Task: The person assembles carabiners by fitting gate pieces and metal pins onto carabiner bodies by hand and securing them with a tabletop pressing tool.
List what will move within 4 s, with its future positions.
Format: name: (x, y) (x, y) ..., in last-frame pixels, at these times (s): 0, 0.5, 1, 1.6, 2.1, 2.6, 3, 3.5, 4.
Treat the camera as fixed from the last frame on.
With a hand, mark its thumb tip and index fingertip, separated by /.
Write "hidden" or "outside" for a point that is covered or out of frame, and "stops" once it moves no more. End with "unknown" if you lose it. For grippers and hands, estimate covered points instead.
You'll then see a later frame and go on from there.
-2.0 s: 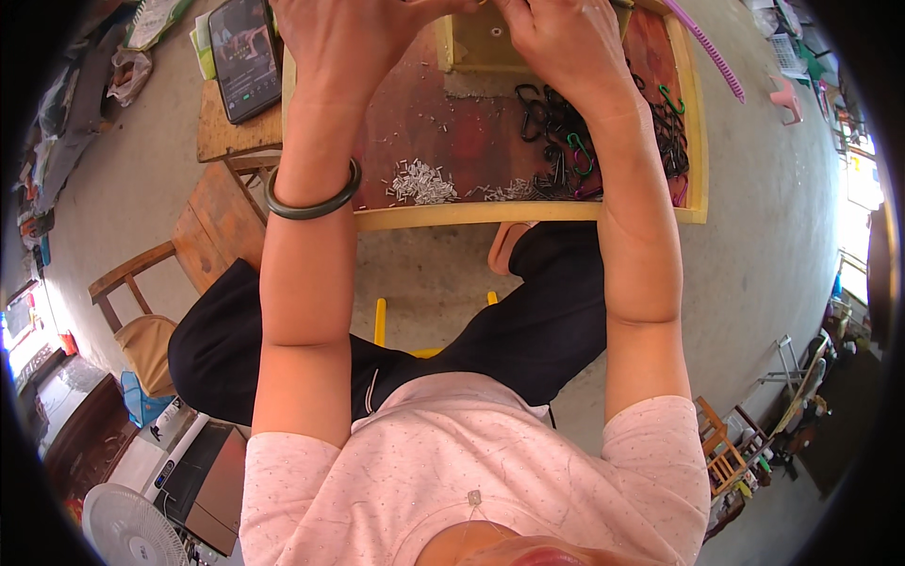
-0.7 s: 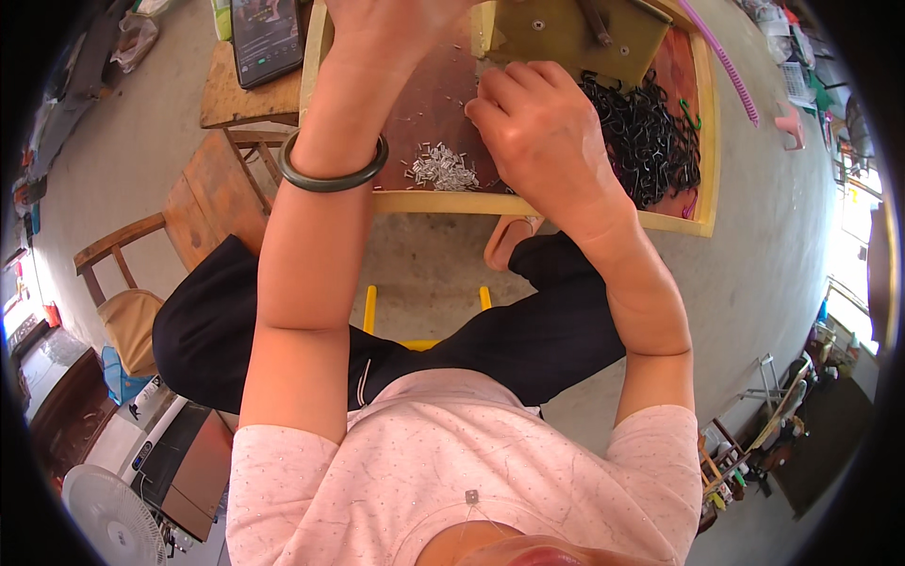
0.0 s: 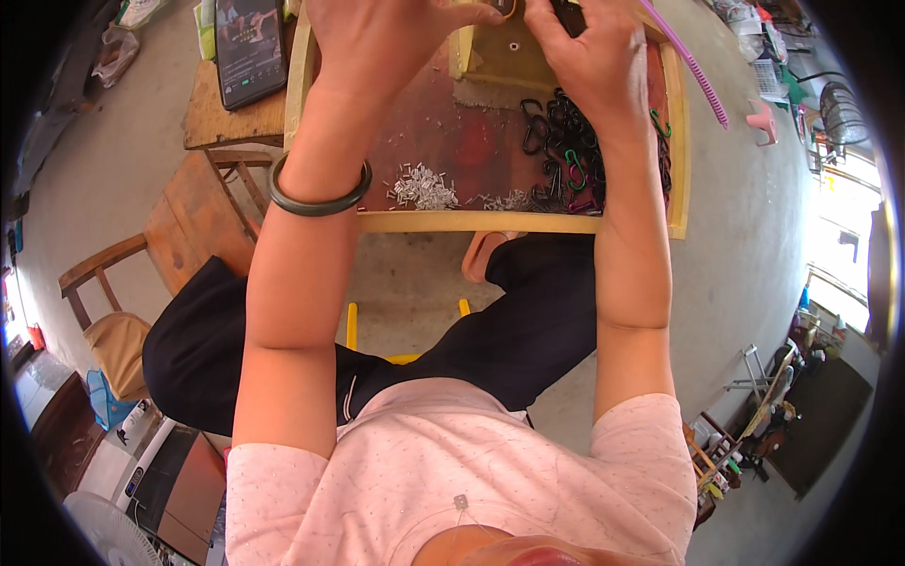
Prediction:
gold carabiner body: (506, 8) (505, 12) (507, 9) (508, 5) (512, 11) outside outside (537, 7) (540, 3)
silver gate piece: hidden hidden hidden hidden hidden outside (513, 1) outside (529, 4)
left hand: (481, 8)/outside (481, 7)/outside (483, 5)/outside (488, 7)/outside (485, 4)/outside (482, 11)/outside (504, 4)/outside (508, 11)/outside (522, 9)/outside
right hand: outside outside outside outside outside outside outside (555, 11)/outside (553, 11)/outside

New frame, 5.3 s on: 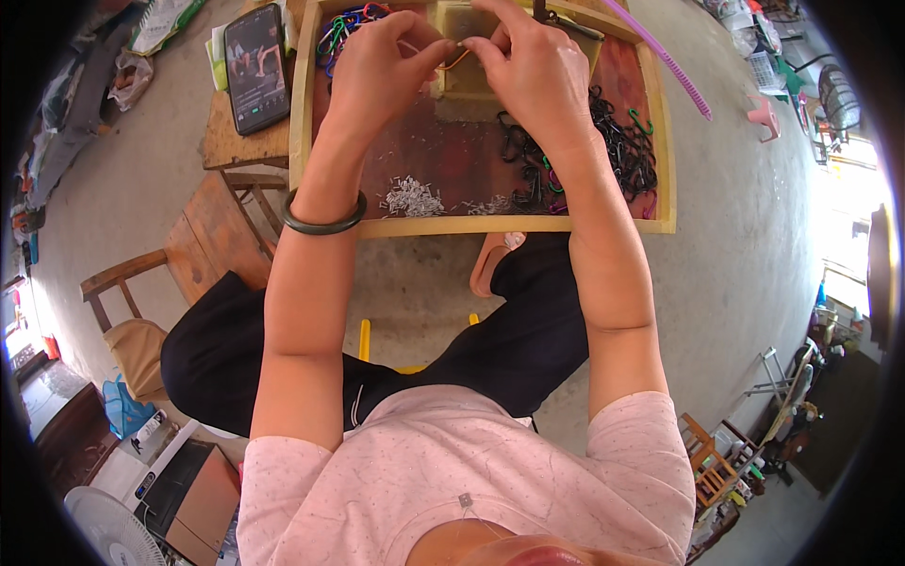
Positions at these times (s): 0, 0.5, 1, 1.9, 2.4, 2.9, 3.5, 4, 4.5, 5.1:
gold carabiner body: (454, 58) (454, 61) (472, 34) (469, 12) (458, 9) (463, 10) (464, 9) (473, 14) (456, 5) (465, 20)
left hand: (447, 46)/(432, 46) (450, 46)/(434, 50) (458, 41)/(441, 43) (454, 24)/(447, 15) (452, 26)/(450, 15) (457, 32)/(456, 21) (458, 24)/(452, 17) (464, 28)/(458, 21) (446, 13)/(442, 10) (445, 19)/(453, 19)
right hand: (480, 41)/(486, 4) (480, 37)/(485, 7) (488, 36)/(485, 10) (470, 29)/(483, 16) (478, 22)/(477, 9) (496, 23)/(487, 5) (468, 29)/(483, 16) (473, 27)/(484, 18) (473, 38)/(485, 33) (494, 83)/(489, 78)

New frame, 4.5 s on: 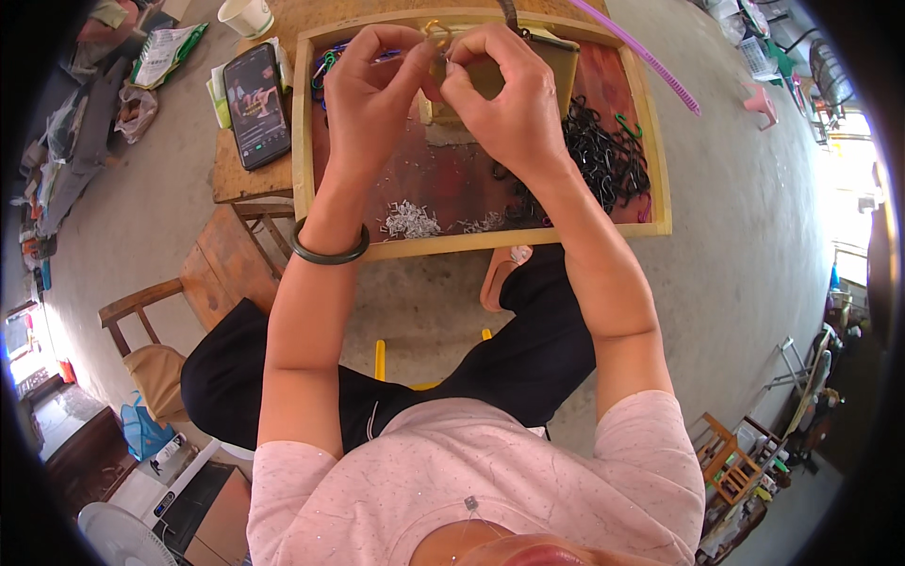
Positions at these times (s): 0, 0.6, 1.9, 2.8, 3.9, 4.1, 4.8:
gold carabiner body: (436, 33) (446, 46) (466, 160) (466, 160) (570, 161) (645, 246) hidden
left hand: (424, 44)/(421, 41) (424, 50)/(432, 48) (444, 68)/(455, 64) (385, 32)/(395, 36) (307, 233)/(312, 229) (306, 303)/(310, 296) (343, 318)/(344, 312)
right hand: (451, 66)/(463, 59) (478, 106)/(473, 101) (469, 49)/(467, 31) (449, 26)/(443, 29) (578, 159)/(584, 156) (646, 257)/(646, 253) (633, 269)/(633, 267)

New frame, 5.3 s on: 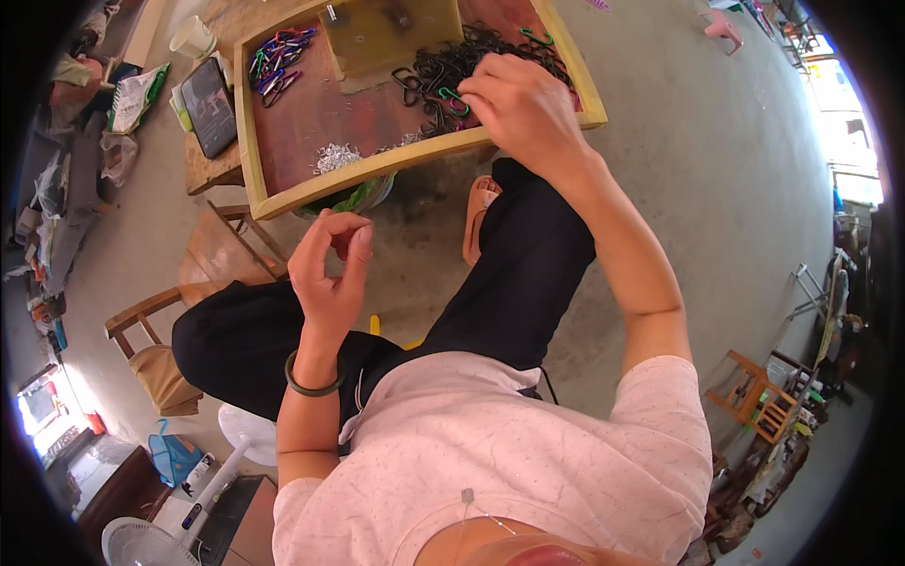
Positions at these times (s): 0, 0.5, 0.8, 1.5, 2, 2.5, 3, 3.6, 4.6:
green carabiner body: (452, 100) (444, 72) (385, 50) (338, 6) outside outside (347, 6) (344, 6) hidden
left hand: (357, 228)/(356, 227) (343, 218)/(341, 216) (352, 113)/(350, 105) (327, 18)/(330, 25) outside/(325, 5) (280, 7)/(300, 11) (338, 5)/(332, 17) (342, 12)/(336, 20) (346, 21)/(313, 38)
right hand: (470, 96)/(473, 91) (453, 77)/(460, 68) (392, 48)/(378, 32) (349, 18)/outside (352, 12)/outside outside (355, 21)/outside (351, 19)/outside (345, 1)/outside

